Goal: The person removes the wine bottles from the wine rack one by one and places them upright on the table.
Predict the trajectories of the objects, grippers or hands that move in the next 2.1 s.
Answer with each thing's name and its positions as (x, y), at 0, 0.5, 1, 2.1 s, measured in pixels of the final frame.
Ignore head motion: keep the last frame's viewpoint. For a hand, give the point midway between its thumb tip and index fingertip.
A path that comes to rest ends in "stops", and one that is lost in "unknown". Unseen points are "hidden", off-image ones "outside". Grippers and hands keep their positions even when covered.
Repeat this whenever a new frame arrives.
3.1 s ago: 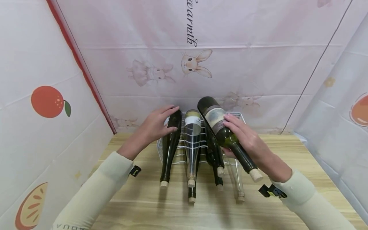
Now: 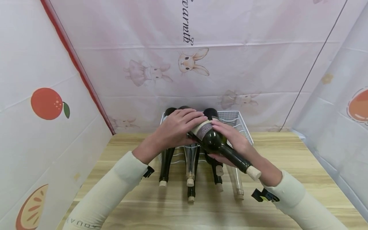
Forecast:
dark green wine bottle with label: (210, 137) (205, 133) (197, 126) (176, 110)
left hand: (199, 131) (193, 129) (187, 124) (167, 113)
right hand: (209, 140) (218, 136) (226, 128) (236, 130)

